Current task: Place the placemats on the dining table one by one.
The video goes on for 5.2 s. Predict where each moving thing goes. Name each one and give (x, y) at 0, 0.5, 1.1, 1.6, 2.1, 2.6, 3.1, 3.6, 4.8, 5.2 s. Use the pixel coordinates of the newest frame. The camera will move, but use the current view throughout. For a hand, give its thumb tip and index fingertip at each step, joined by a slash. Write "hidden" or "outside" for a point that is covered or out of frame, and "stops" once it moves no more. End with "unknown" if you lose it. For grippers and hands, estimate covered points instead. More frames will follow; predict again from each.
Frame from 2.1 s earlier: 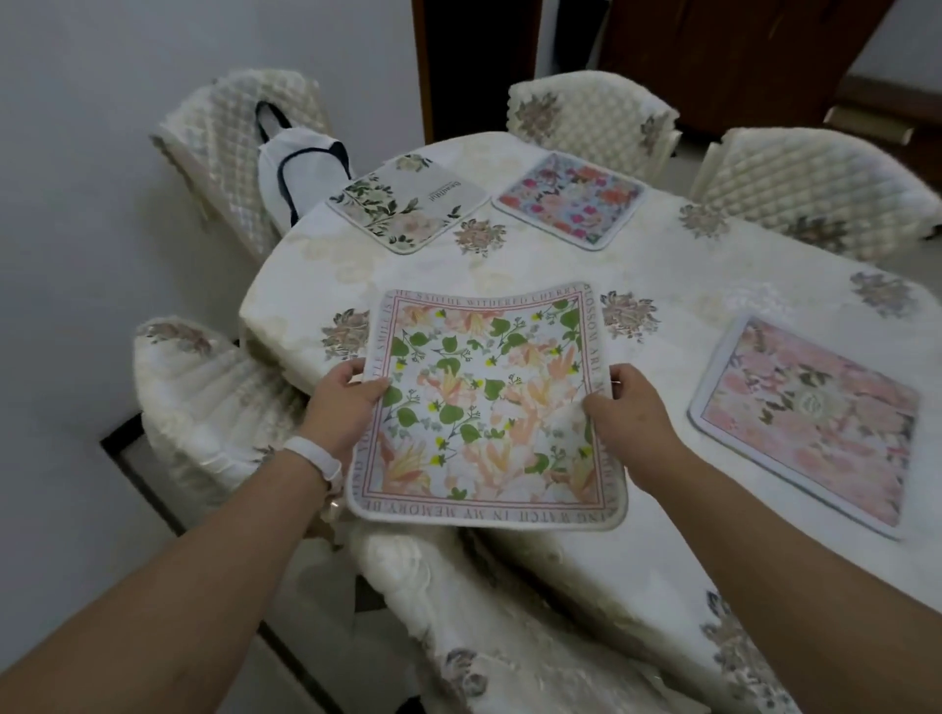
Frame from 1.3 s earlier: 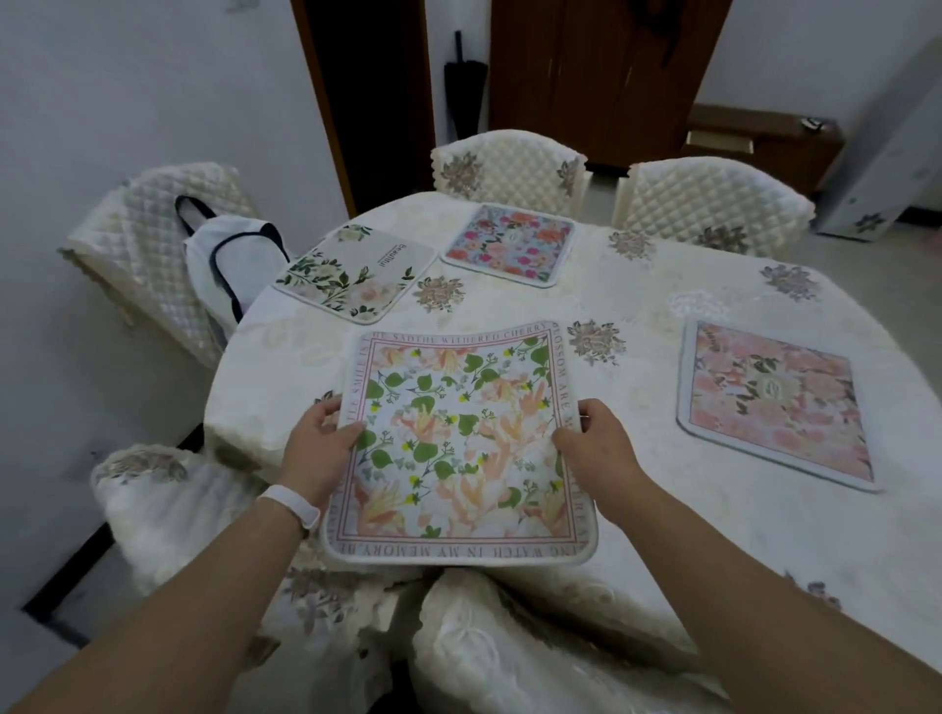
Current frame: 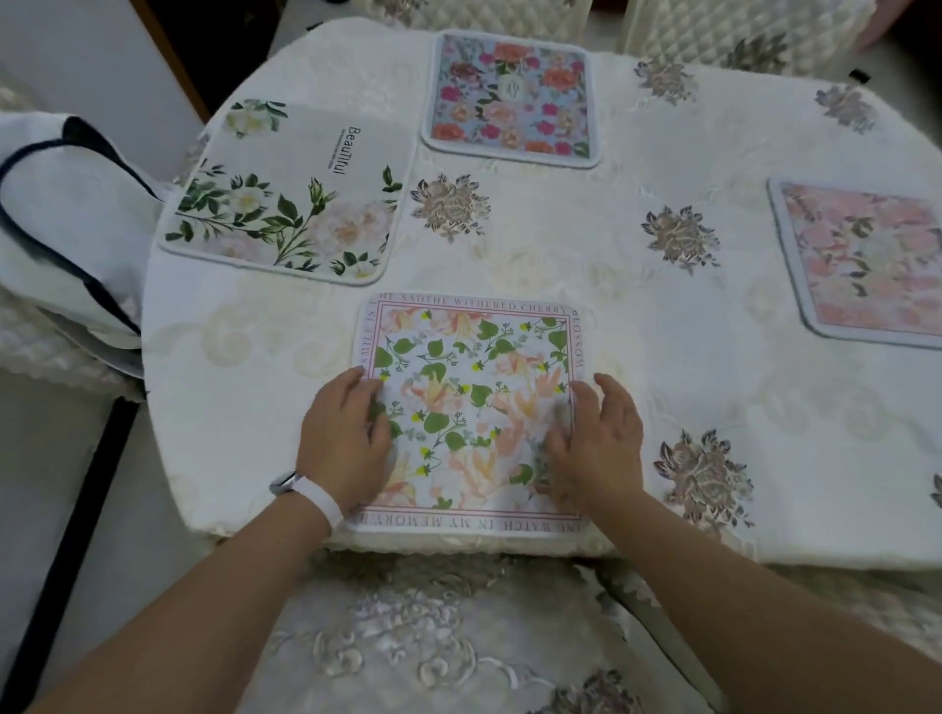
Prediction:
green leaf and peach lily placemat: (468, 409) (461, 421) (462, 416) (464, 405) (466, 398) (466, 401) (458, 376) stops
left hand: (379, 414)/(375, 387) (470, 342)/(468, 300) (450, 325)/(429, 280) (419, 424)/(377, 370) (466, 495)/(446, 423) (371, 490)/(353, 425) (442, 507)/(431, 466) (774, 528)/(726, 455) outside outside
right hand: (558, 427)/(576, 386) (458, 371)/(474, 318) (512, 332)/(537, 292) (531, 442)/(568, 390) (445, 486)/(456, 425) (567, 450)/(577, 400) (662, 476)/(655, 446) (875, 479)/(848, 420) outside outside

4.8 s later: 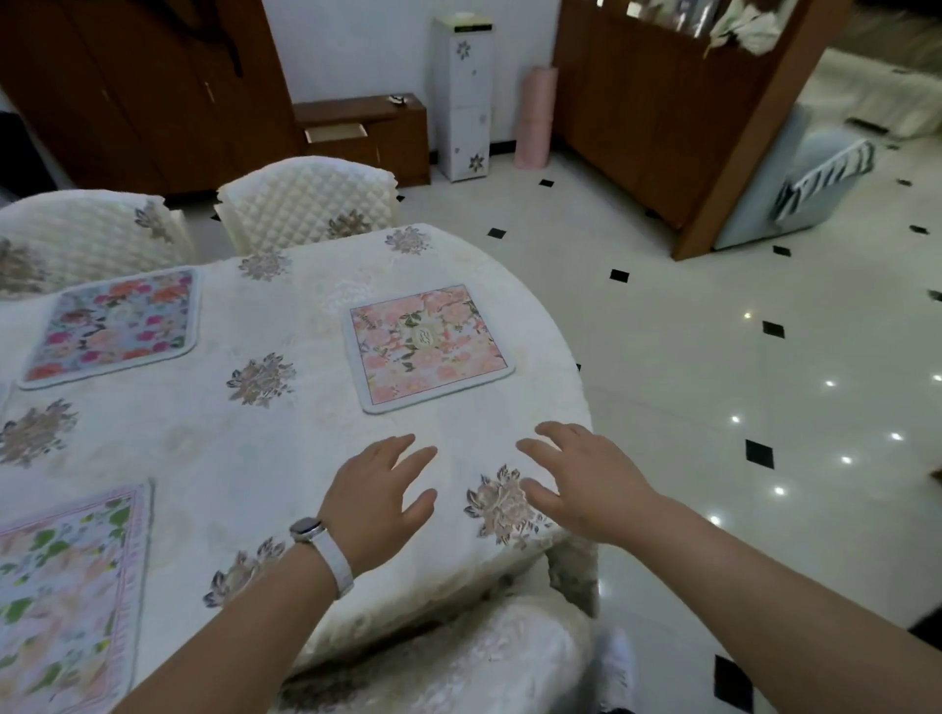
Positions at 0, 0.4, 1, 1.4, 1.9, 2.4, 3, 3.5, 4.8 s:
pink rose placemat: (425, 343) (425, 343) (425, 343) (425, 343) (425, 343) (425, 343) (425, 343) (430, 342) (388, 269)
left hand: (429, 493)/(427, 457) (616, 428)/(597, 400) (721, 349)/(698, 333) (670, 302)/(652, 294) (590, 240)/(576, 238) (520, 251)/(497, 258) (498, 294)/(474, 311) (454, 356)/(439, 380) (394, 287)/(378, 285)
right hand: (526, 476)/(518, 440) (679, 412)/(663, 384) (778, 343)/(758, 324) (715, 288)/(700, 276) (633, 216)/(620, 211) (541, 204)/(518, 210) (484, 243)/(463, 251) (428, 281)/(410, 284) (389, 221)/(387, 221)

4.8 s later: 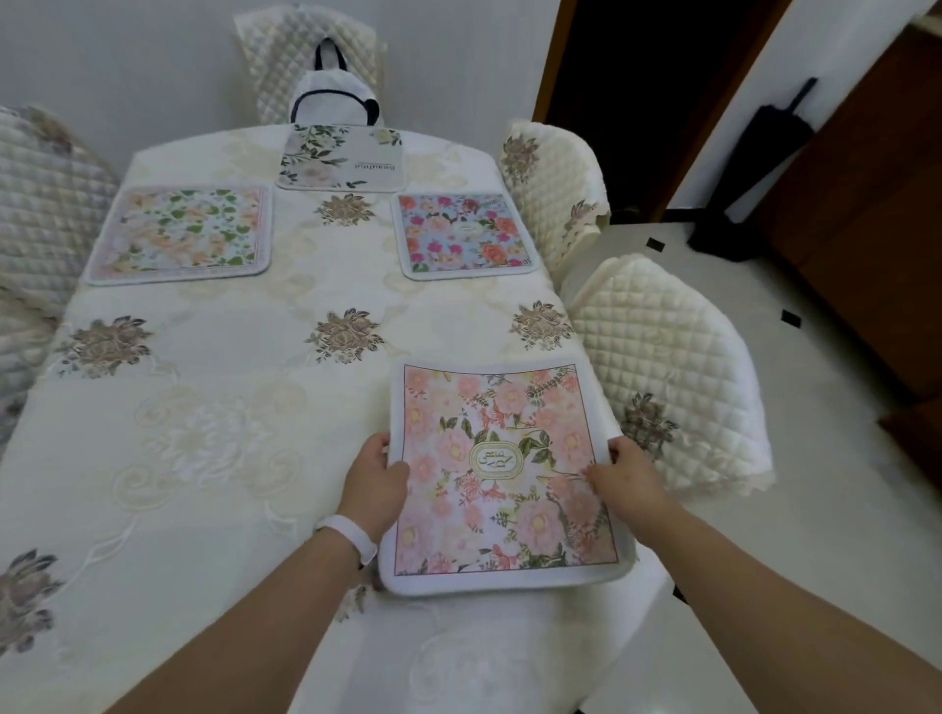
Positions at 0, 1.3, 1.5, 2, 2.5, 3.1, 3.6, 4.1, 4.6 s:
pink rose placemat: (499, 468) (505, 426) (504, 430) (505, 438) (503, 439) (506, 436) (507, 434) (501, 431) (495, 433)
left hand: (401, 463)/(408, 438) (494, 423)/(473, 399) (515, 419)/(504, 390) (510, 377)/(495, 339) (477, 349)/(437, 324) (484, 431)/(440, 398) (529, 492)/(511, 457) (523, 438)/(508, 406) (482, 410)/(456, 380)
right hand: (591, 466)/(595, 463) (557, 411)/(562, 376) (524, 409)/(523, 373) (500, 360)/(499, 329) (520, 343)/(529, 314) (560, 412)/(573, 377) (534, 479)/(523, 443) (530, 425)/(524, 393) (549, 393)/(552, 363)

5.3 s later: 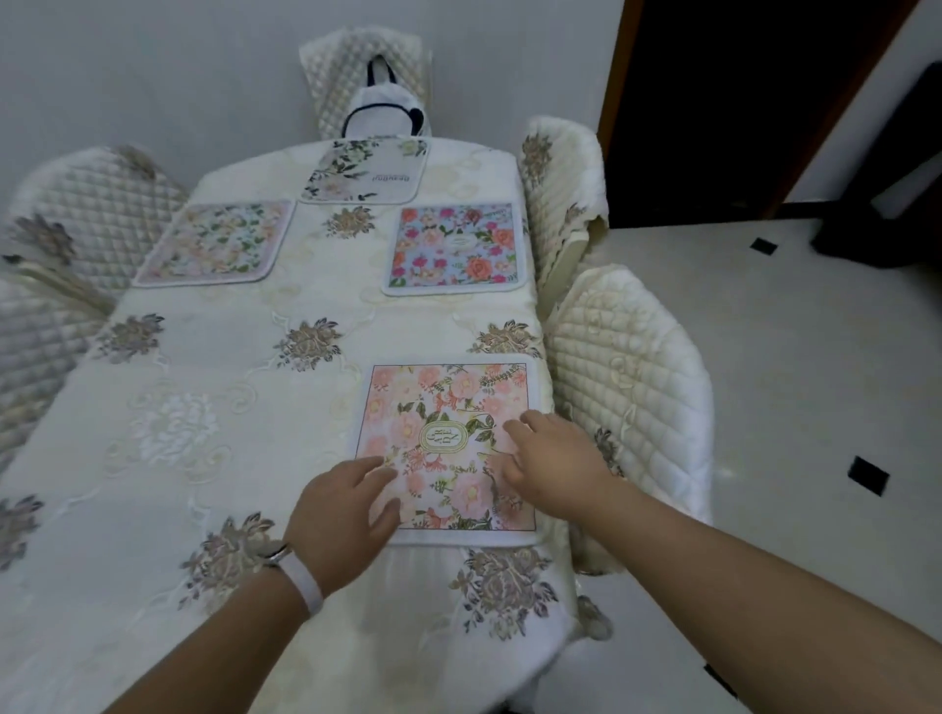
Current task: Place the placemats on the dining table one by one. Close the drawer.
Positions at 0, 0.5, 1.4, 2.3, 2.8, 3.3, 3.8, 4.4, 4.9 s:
left hand: (393, 507)/(388, 490) (446, 583)/(450, 519) outside outside outside outside outside outside outside
right hand: (505, 452)/(508, 426) (593, 581)/(605, 544) outside outside outside outside outside outside outside

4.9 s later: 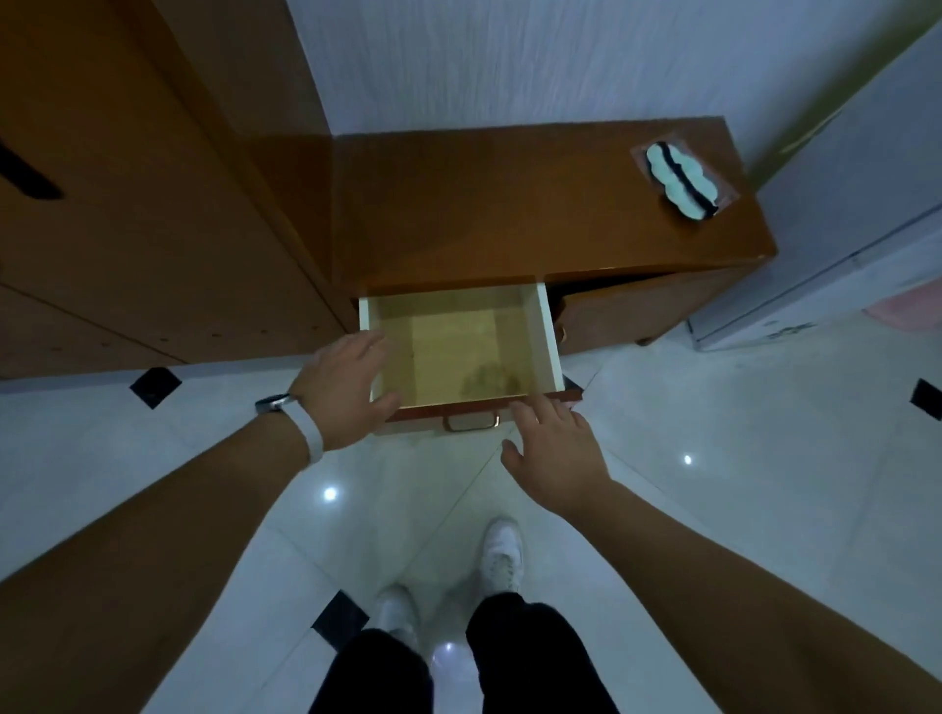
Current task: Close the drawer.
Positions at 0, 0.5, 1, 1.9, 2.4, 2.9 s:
wooden drawer with pale interior: (464, 358) (463, 363) (462, 355) (455, 318) stops
left hand: (401, 387)/(395, 336) (430, 322)/(409, 267) (433, 321)/(414, 268) (421, 320)/(412, 266) (410, 305)/(405, 268) (410, 308)/(407, 269)
right hand: (509, 446)/(517, 419) (472, 411)/(479, 382) (465, 398)/(477, 358) (454, 313)/(481, 265) (462, 297)/(483, 263) (461, 303)/(479, 262)

